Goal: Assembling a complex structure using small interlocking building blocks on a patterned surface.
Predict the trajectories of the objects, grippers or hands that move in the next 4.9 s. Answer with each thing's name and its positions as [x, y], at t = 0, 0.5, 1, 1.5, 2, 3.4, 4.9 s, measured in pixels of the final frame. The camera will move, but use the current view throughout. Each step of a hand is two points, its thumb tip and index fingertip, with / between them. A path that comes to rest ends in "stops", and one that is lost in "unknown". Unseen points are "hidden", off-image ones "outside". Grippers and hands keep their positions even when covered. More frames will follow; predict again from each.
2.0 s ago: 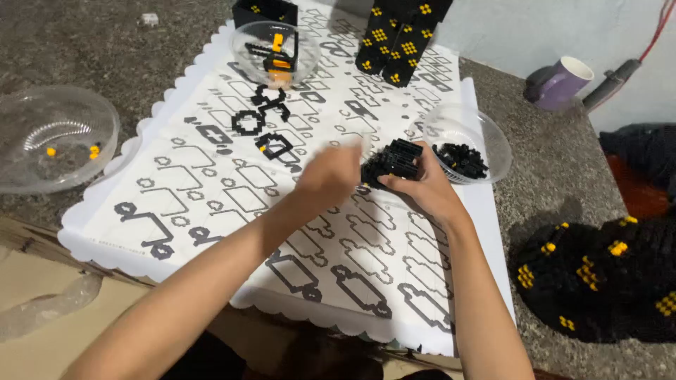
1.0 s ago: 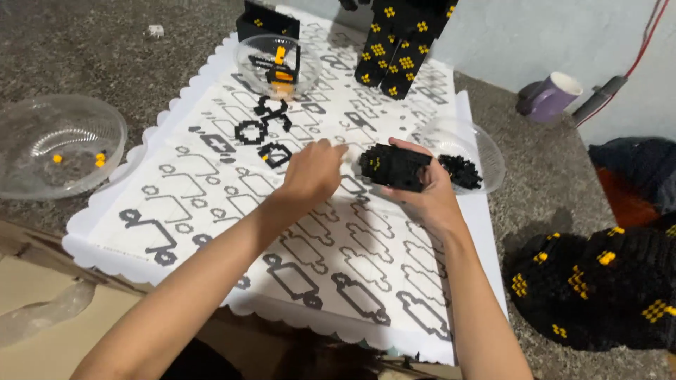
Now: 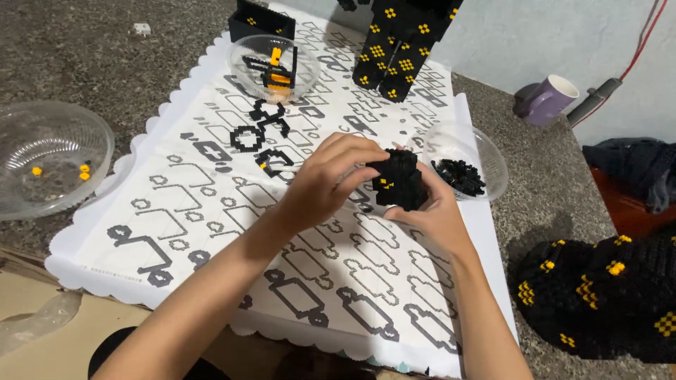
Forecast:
black block assembly with yellow dots: [399, 179] [393, 184] [386, 187] [386, 188] [389, 190] [384, 170] [390, 179]
left hand: [376, 168]/[385, 158] [376, 172]/[386, 161] [387, 191]/[391, 155] [388, 191]/[391, 140] [388, 190]/[390, 146] [368, 153]/[375, 134] [381, 196]/[384, 152]
right hand: [382, 215]/[397, 162] [378, 224]/[389, 161] [375, 224]/[378, 182] [371, 222]/[394, 147] [372, 224]/[399, 161] [369, 195]/[416, 144] [375, 198]/[402, 160]

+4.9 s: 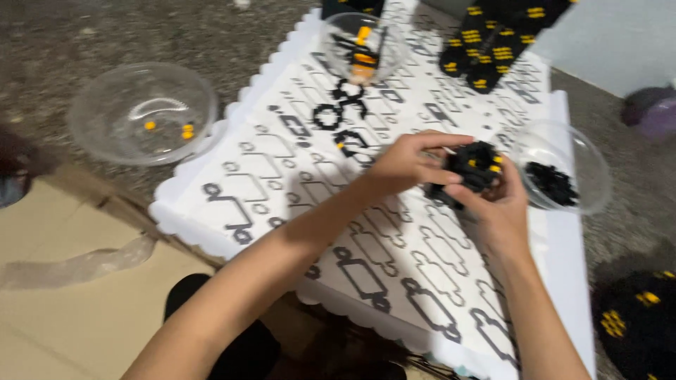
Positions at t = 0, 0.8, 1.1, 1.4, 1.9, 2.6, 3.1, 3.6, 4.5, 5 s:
black block assembly with yellow dots: [471, 171] [471, 173] [468, 173] [467, 174] [473, 173] [478, 172] [478, 173] [479, 173] [448, 197] [450, 199]
left hand: [460, 188]/[470, 142] [463, 159]/[464, 137] [461, 160]/[461, 139] [458, 165]/[459, 139] [466, 166]/[465, 143] [330, 82]/[327, 77] [338, 88]/[330, 80] [235, 87]/[218, 82] [377, 250]/[370, 202] [368, 253]/[363, 217]
right hand: [450, 189]/[487, 153] [443, 187]/[488, 150] [441, 188]/[482, 153] [441, 189]/[484, 150] [448, 188]/[485, 152] [460, 178]/[498, 152] [459, 177]/[495, 151] [460, 176]/[489, 152] [434, 201]/[463, 173] [440, 204]/[463, 178]

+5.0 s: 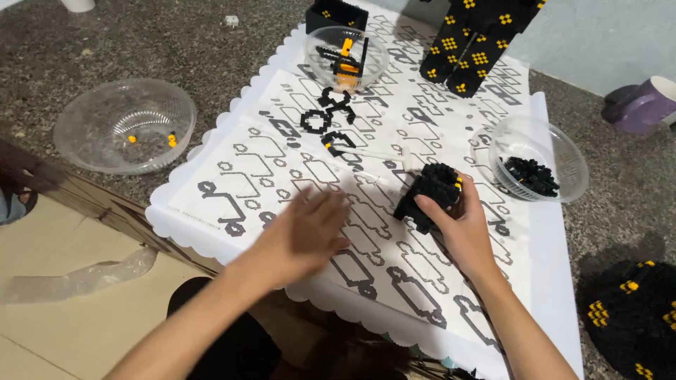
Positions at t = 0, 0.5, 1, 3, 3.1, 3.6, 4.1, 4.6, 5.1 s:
black block assembly with yellow dots: [431, 194] [477, 177] [473, 183] [457, 184] [471, 183] [466, 179] [460, 182] [465, 177] [465, 181]
left hand: [352, 247]/[348, 215] [477, 138]/[464, 133] [483, 169]/[474, 153] [440, 116]/[454, 97] [471, 149]/[465, 141] [472, 182]/[466, 150] [466, 178]/[463, 153] [464, 190]/[469, 151] [465, 180]/[465, 151]
right hand: [420, 199]/[443, 175] [443, 186]/[466, 169] [444, 190]/[470, 172] [437, 189]/[465, 171] [438, 191]/[466, 170] [446, 199]/[484, 148] [440, 203]/[478, 152] [440, 201]/[486, 148] [439, 202]/[483, 154]

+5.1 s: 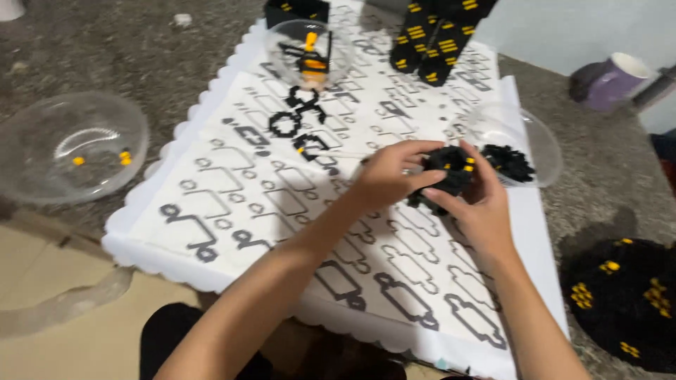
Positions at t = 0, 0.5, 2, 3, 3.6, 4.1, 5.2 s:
black block assembly with yellow dots: [445, 175] [444, 175] [424, 186] [423, 189] [422, 189] [419, 188] [415, 190]
squarish black block ring with a yellow brick: [312, 147] [312, 147] [313, 136] [310, 142] [310, 142] [303, 139] [306, 126]
left hand: [445, 174]/[442, 144] [425, 164]/[430, 141] [322, 150]/[326, 139] [302, 115]/[305, 107] [294, 120]/[303, 108] [308, 160]/[321, 136] [309, 107]/[310, 97]
right hand: [421, 200]/[460, 146] [427, 188]/[461, 149] [407, 209]/[424, 164] [407, 223]/[423, 166] [406, 213]/[429, 166] [407, 209]/[424, 165] [404, 212]/[420, 166]

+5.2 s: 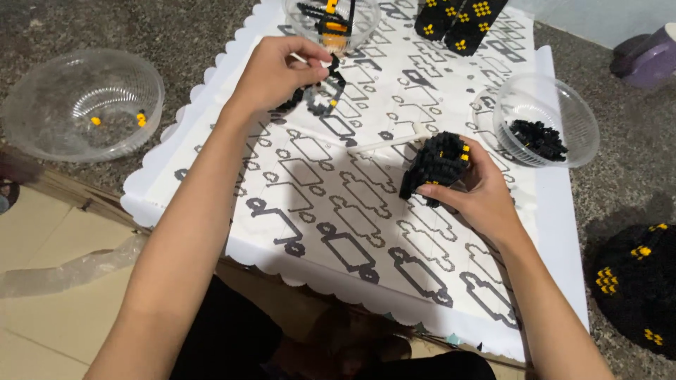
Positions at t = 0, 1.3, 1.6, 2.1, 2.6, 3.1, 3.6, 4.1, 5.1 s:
black block assembly with yellow dots: [436, 166] [436, 168] [439, 165] [447, 162] [453, 160] [459, 157] [458, 157] [497, 138] [514, 155]
squarish black block ring with a yellow brick: [324, 95] [320, 88] [327, 90] [331, 78] [332, 92] [334, 86] [335, 92] [343, 98] [355, 108]
left hand: [328, 74]/[330, 63] [312, 62]/[325, 36] [317, 69]/[335, 52] [312, 62]/[330, 48] [319, 72]/[336, 57] [323, 75]/[341, 58] [331, 82]/[344, 67] [335, 96]/[348, 74] [385, 99]/[390, 78]
right hand: [423, 189]/[443, 141] [423, 190]/[444, 139] [420, 194]/[446, 134] [424, 186]/[455, 135] [426, 181]/[469, 132] [429, 179]/[474, 129] [429, 180]/[473, 132] [513, 140]/[497, 119] [558, 135]/[492, 138]

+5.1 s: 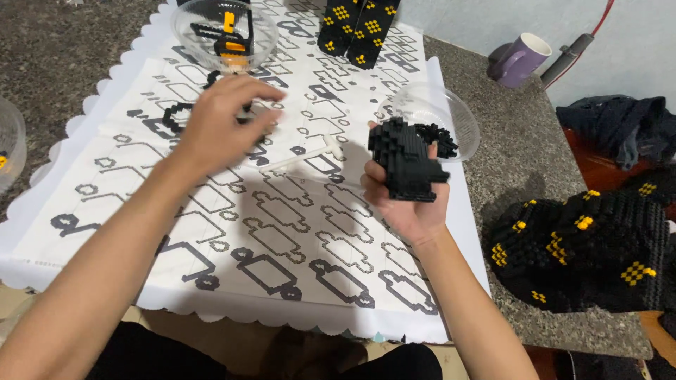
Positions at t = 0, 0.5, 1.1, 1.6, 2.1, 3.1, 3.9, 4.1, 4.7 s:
black block assembly with yellow dots: [405, 159] [403, 180] [384, 152] [385, 151] [384, 140] [371, 142] [343, 156] [342, 155] [344, 148]
left hand: [284, 118]/[286, 98] [404, 221]/[418, 146] [382, 181]/[391, 122] [375, 177]/[389, 118] [378, 166]/[383, 104] [339, 193]/[365, 94] [346, 153]/[350, 123] [345, 150]/[346, 129] [349, 150]/[349, 115]
right hand: [437, 138]/[383, 147] [427, 141]/[359, 148] [439, 141]/[356, 167] [435, 142]/[362, 148] [415, 147]/[374, 164] [366, 182]/[409, 112] [354, 194]/[376, 129] [353, 193]/[374, 134] [344, 187]/[398, 115]

